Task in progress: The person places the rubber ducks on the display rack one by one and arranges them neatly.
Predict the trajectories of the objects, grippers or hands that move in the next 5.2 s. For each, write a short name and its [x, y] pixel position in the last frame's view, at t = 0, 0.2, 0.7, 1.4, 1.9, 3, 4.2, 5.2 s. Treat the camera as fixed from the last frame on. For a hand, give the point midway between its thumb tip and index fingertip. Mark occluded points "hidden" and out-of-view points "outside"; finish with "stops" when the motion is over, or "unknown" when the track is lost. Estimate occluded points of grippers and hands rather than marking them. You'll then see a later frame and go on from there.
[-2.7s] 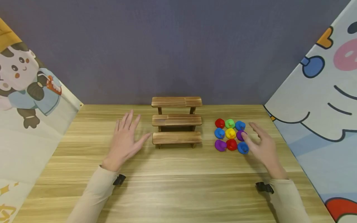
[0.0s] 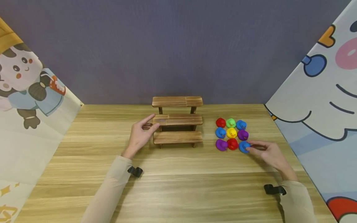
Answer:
blue rubber duck: [244, 147] [246, 146] [243, 141] [237, 134] [231, 131] [215, 120] [200, 111] [185, 104]
right hand: [250, 146] [251, 145] [250, 139] [244, 131] [237, 128] [221, 117] [206, 109] [188, 101]

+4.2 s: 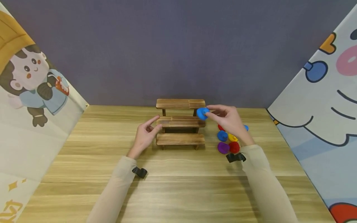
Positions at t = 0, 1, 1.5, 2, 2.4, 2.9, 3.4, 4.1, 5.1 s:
blue rubber duck: [203, 113] [188, 106] [180, 104] [173, 103] [169, 103] stops
right hand: [209, 111] [191, 103] [182, 100] [174, 100] [169, 99] [170, 99] [174, 98] [197, 98] [225, 117]

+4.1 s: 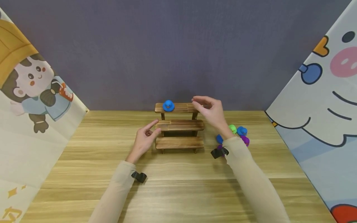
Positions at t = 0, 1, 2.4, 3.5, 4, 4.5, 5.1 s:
right hand: [195, 101] [222, 119] [248, 137] [249, 139] [248, 140] [249, 139] [248, 136]

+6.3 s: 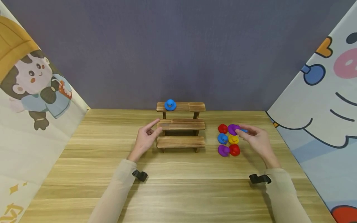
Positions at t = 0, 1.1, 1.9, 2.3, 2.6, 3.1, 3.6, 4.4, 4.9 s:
purple rubber duck: [234, 129] [224, 120] [215, 114] [208, 110] [201, 108] [192, 105] [185, 105] stops
right hand: [240, 128] [230, 119] [220, 113] [213, 109] [206, 105] [195, 102] [188, 102] [186, 103] [190, 102]

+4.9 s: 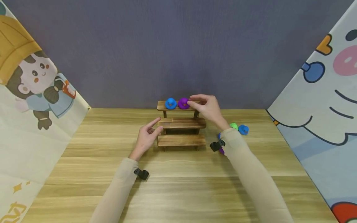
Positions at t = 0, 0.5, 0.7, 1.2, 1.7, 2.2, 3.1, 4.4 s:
right hand: [190, 101] [203, 103] [207, 104] [222, 111] [236, 115] [247, 118] [248, 128] [249, 125]

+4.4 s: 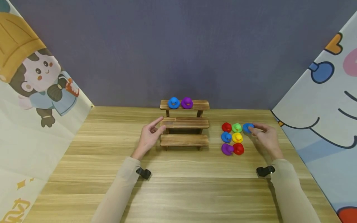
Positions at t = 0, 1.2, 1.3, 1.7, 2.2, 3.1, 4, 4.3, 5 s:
blue rubber duck: [248, 128] [237, 119] [236, 118] [231, 115] [225, 111] [212, 105] [202, 102] [200, 103] [199, 103]
right hand: [254, 126] [244, 116] [242, 116] [236, 112] [229, 108] [216, 102] [206, 100] [203, 100] [202, 100]

